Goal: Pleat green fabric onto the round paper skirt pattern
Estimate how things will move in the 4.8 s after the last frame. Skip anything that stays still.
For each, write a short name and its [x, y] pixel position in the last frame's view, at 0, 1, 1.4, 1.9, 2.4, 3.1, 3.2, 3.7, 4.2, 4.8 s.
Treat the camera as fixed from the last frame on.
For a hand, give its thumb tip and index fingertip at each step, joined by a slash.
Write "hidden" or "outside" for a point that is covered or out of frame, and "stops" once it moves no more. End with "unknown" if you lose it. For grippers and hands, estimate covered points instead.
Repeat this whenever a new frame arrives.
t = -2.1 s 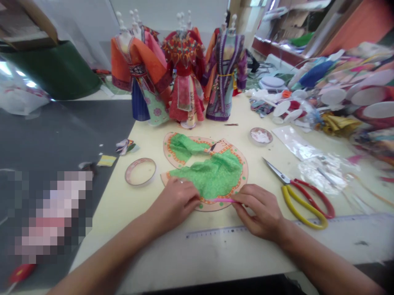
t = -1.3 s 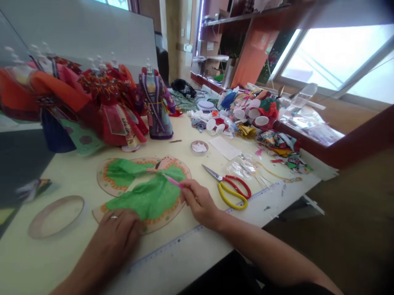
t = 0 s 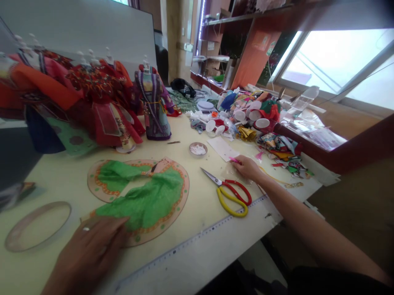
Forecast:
pink pen-shaped tool: [235, 161] [240, 167] [240, 167] [244, 165] [258, 161] [183, 234] [181, 236] [226, 201] [252, 183] [271, 164]
crinkled clear plastic bag: [241, 172] [241, 172] [241, 172] [241, 170] [242, 171] [242, 171] [242, 171] [242, 171] [242, 171] [250, 166]
left hand: [123, 232]/[125, 220] [120, 235]/[124, 223] [119, 235]/[125, 223] [119, 236]/[124, 223] [122, 236]/[126, 225] [173, 242]/[179, 239] [171, 243]/[177, 242] [160, 234]/[161, 240] [159, 230]/[158, 236] [158, 227]/[156, 237]
right hand: [234, 163]/[233, 164] [240, 170]/[236, 169] [237, 170]/[237, 169] [238, 167]/[243, 171] [248, 164]/[248, 170] [177, 239]/[176, 242] [176, 240]/[174, 243] [218, 202]/[213, 197] [250, 184]/[246, 178] [262, 164]/[261, 165]

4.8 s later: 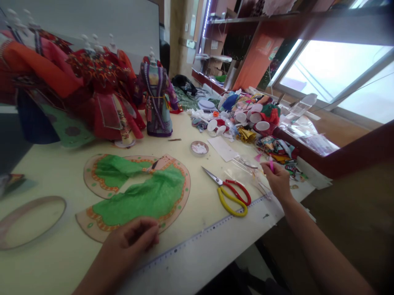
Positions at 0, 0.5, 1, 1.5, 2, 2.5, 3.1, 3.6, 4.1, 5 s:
pink pen-shaped tool: [272, 166] [278, 156] [286, 148] [295, 146] [297, 147] [270, 162] [247, 200] [241, 199] [241, 202] [227, 189]
crinkled clear plastic bag: [251, 167] [257, 165] [267, 150] [271, 146] [272, 147] [252, 167] [242, 169] stops
right hand: [262, 165]/[261, 166] [267, 158]/[267, 161] [274, 147]/[273, 150] [282, 143]/[281, 145] [285, 143]/[283, 145] [261, 160]/[258, 160] [242, 199]/[241, 196] [237, 201]/[239, 197] [237, 202]/[237, 199] [232, 185]/[229, 187]

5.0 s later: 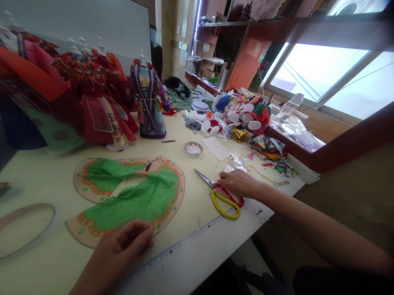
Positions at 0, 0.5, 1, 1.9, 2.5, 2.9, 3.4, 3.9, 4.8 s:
pink pen-shaped tool: [222, 188] [220, 191] [222, 179] [155, 197] [155, 202] [157, 202] [149, 214] [144, 217] [143, 217]
left hand: [153, 230]/[151, 240] [154, 230]/[151, 238] [156, 231]/[152, 239] [125, 220]/[125, 214] [125, 224]/[128, 219] [123, 223]/[124, 215] [114, 214]/[110, 206] [111, 215]/[107, 207] [115, 215]/[111, 208]
right hand: [226, 183]/[223, 185] [222, 185]/[221, 186] [223, 175]/[221, 176] [140, 217]/[131, 219] [140, 226]/[128, 225] [140, 224]/[130, 223] [145, 218]/[152, 221] [147, 220]/[148, 221] [147, 221]/[146, 220]

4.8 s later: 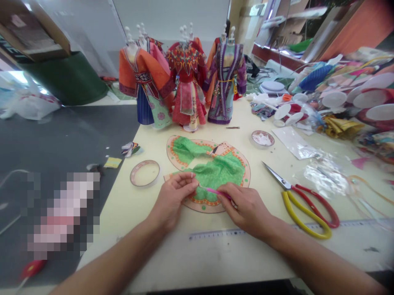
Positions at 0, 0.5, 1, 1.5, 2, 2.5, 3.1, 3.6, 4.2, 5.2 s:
pink pen-shaped tool: [216, 192] [218, 192] [219, 192] [219, 193] [219, 192] [218, 192] [220, 190] [220, 200] stops
left hand: [199, 182]/[194, 176] [199, 182]/[194, 176] [198, 182]/[194, 176] [199, 183]/[195, 176] [199, 183]/[195, 177] [200, 183]/[196, 176] [199, 185]/[196, 179] [196, 197]/[201, 200] [196, 196]/[200, 198] [200, 195]/[204, 195]
right hand: [220, 196]/[218, 196] [221, 196]/[219, 196] [222, 195]/[220, 195] [222, 196]/[219, 196] [223, 196]/[220, 196] [223, 195]/[220, 195] [226, 194]/[223, 194] [227, 201]/[223, 201] stops

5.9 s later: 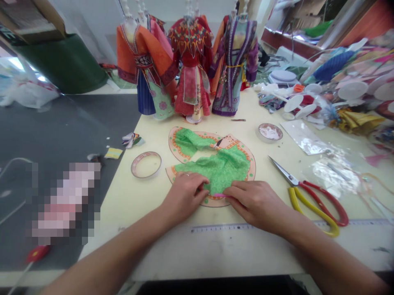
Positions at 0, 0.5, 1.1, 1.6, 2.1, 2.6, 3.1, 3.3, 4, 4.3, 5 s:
pink pen-shaped tool: [220, 195] [221, 196] [227, 205] [233, 191] [239, 176] [260, 153] [242, 148] [251, 156] [217, 150] [210, 148] [250, 183]
round skirt pattern with green fabric: [217, 166] [217, 166] [217, 166] [217, 166] [217, 166] [217, 166] [217, 168] [218, 170] [212, 174] [208, 173] [211, 175]
left hand: [207, 190]/[208, 187] [205, 190]/[210, 186] [206, 189]/[213, 184] [200, 198]/[217, 191] [203, 191]/[212, 181] [196, 190]/[203, 180] [190, 186]/[201, 177] [185, 180]/[198, 174] [206, 221]/[217, 212] [200, 223]/[211, 214] [181, 192]/[185, 178]
right hand: [229, 197]/[226, 198] [230, 198]/[227, 199] [234, 206]/[228, 208] unknown

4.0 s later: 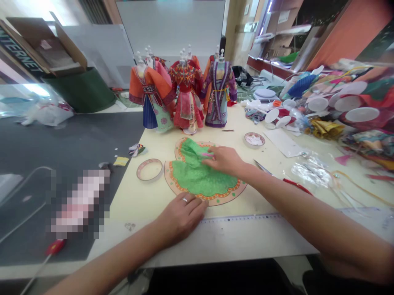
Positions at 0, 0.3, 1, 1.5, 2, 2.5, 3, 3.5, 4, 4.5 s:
pink pen-shaped tool: [209, 155] [204, 154] [235, 180] [217, 173] [208, 188] [207, 192] [206, 192] [220, 174] [217, 172] [215, 174]
left hand: [200, 213]/[209, 205] [195, 216]/[204, 207] [179, 189]/[182, 178] [197, 177]/[197, 179] [201, 189]/[203, 192] [199, 192]/[204, 194] [200, 192]/[203, 196] [200, 189]/[202, 191] [198, 185]/[199, 180] [196, 186]/[201, 179]
right hand: [206, 160]/[211, 156] [203, 156]/[206, 157] [232, 184]/[233, 191] [209, 175]/[208, 179] [206, 189]/[201, 187] [207, 190]/[204, 190] [209, 191]/[207, 192] [212, 178]/[214, 185] [208, 180]/[206, 184] [206, 182]/[200, 184]

